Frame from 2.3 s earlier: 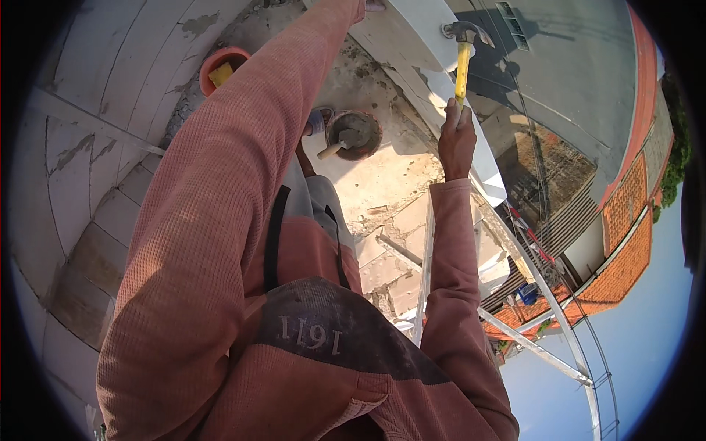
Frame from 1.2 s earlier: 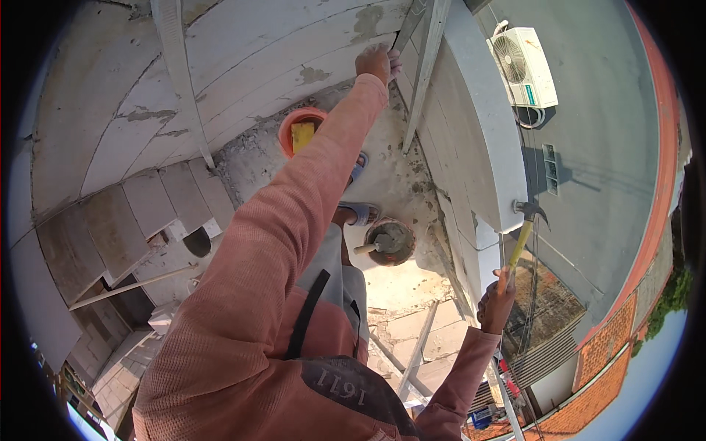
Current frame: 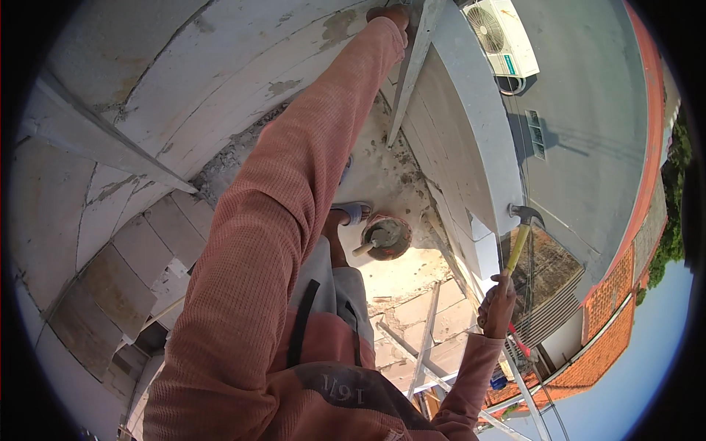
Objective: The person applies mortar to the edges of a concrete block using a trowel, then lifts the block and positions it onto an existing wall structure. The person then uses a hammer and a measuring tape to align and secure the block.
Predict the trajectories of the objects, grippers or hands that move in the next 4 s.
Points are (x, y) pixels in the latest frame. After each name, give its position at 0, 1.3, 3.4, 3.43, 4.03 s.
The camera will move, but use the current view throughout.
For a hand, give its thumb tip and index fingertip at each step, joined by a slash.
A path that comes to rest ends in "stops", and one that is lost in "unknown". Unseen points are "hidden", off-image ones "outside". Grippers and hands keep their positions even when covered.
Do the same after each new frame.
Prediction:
yellow-handled claw hammer: (517, 247) (513, 252) (405, 239) (403, 236) (446, 205)
left hand: (398, 2)/(398, 6) (412, 13)/(403, 15) (497, 128)/(494, 87) (498, 127)/(494, 85) (504, 123)/(494, 80)
right hand: (508, 268)/(494, 280) (504, 270)/(488, 280) (399, 239)/(387, 238) (401, 234)/(391, 232) (444, 203)/(448, 200)

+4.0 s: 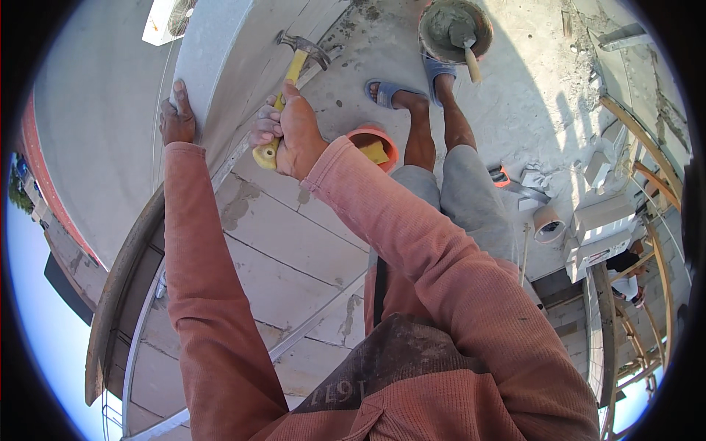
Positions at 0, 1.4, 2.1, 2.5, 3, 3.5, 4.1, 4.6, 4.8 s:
yellow-handled claw hammer: (290, 82) (207, 157) (405, 130) (505, 163) (482, 172) (492, 169) (486, 163) (493, 158) (496, 152)
left hand: (178, 81)/(172, 96) (184, 78)/(177, 94) (169, 75)/(151, 95) (165, 59)/(162, 86) (155, 58)/(152, 88) (159, 60)/(159, 87) (163, 83)/(160, 98) (180, 76)/(172, 96) (189, 77)/(180, 91)
right hand: (293, 79)/(275, 100) (258, 189)/(280, 176) (429, 165)/(431, 172) (504, 181)/(495, 195) (482, 182)/(480, 194) (488, 180)/(485, 192) (480, 173)/(478, 181) (488, 167)/(485, 173) (488, 162)/(486, 168)

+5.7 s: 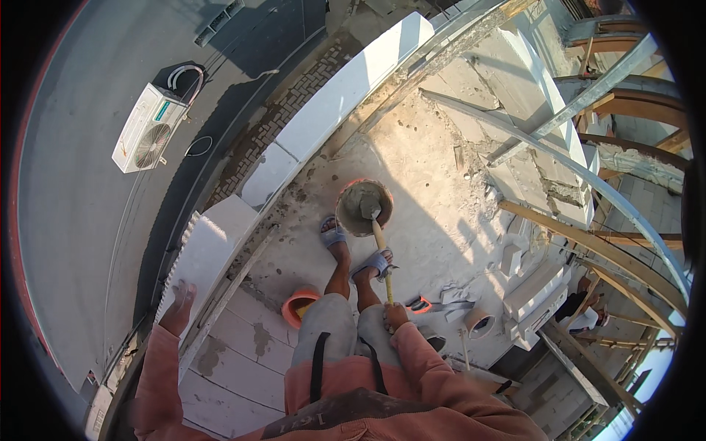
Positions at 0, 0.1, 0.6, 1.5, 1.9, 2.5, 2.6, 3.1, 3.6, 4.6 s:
yellow-handled claw hammer: (389, 290) (383, 291) (381, 295) (392, 306) (399, 307) (402, 305) (408, 307) (402, 304) (411, 307) (399, 305)
left hand: (182, 304)/(186, 290) (181, 305)/(185, 291) (176, 291)/(172, 278) (309, 319)/(315, 324) (322, 327)/(328, 329) (369, 326)/(349, 309) (376, 330)/(352, 308) (361, 325)/(337, 308) (360, 323)/(335, 308) (348, 325)/(323, 302)
right hand: (379, 302)/(379, 305) (379, 300)/(378, 305) (376, 301)/(373, 303) (389, 311)/(384, 315) (395, 312)/(393, 316) (399, 311)/(395, 315) (401, 311)/(398, 315) (398, 310)/(395, 314) (404, 311)/(404, 315) (396, 311)/(395, 314)

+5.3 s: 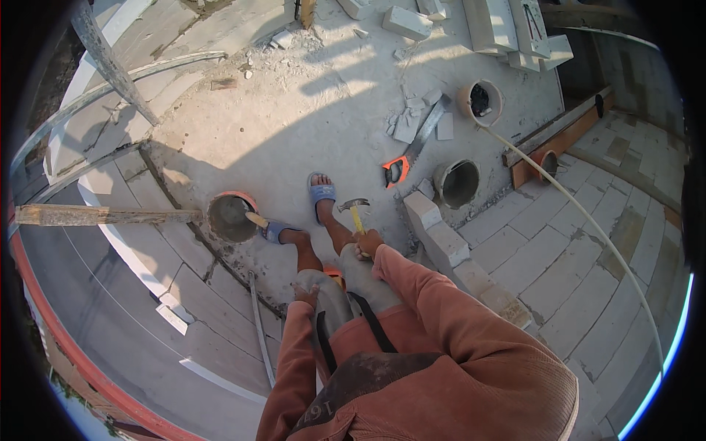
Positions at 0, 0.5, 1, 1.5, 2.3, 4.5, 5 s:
yellow-handled claw hammer: (359, 224) (365, 211) (337, 198) (320, 200) (337, 187) (381, 167) (386, 134)
left hand: (319, 281)/(292, 279) (327, 264)/(308, 258) (282, 275)/(282, 272) (294, 271)/(299, 270) (309, 273)/(310, 272) unknown
right hand: (356, 229)/(357, 236) (359, 219)/(362, 227) (328, 208)/(332, 215) (309, 211)/(315, 215) (326, 198)/(332, 202) (364, 180)/(370, 182) (389, 126)/(387, 137)

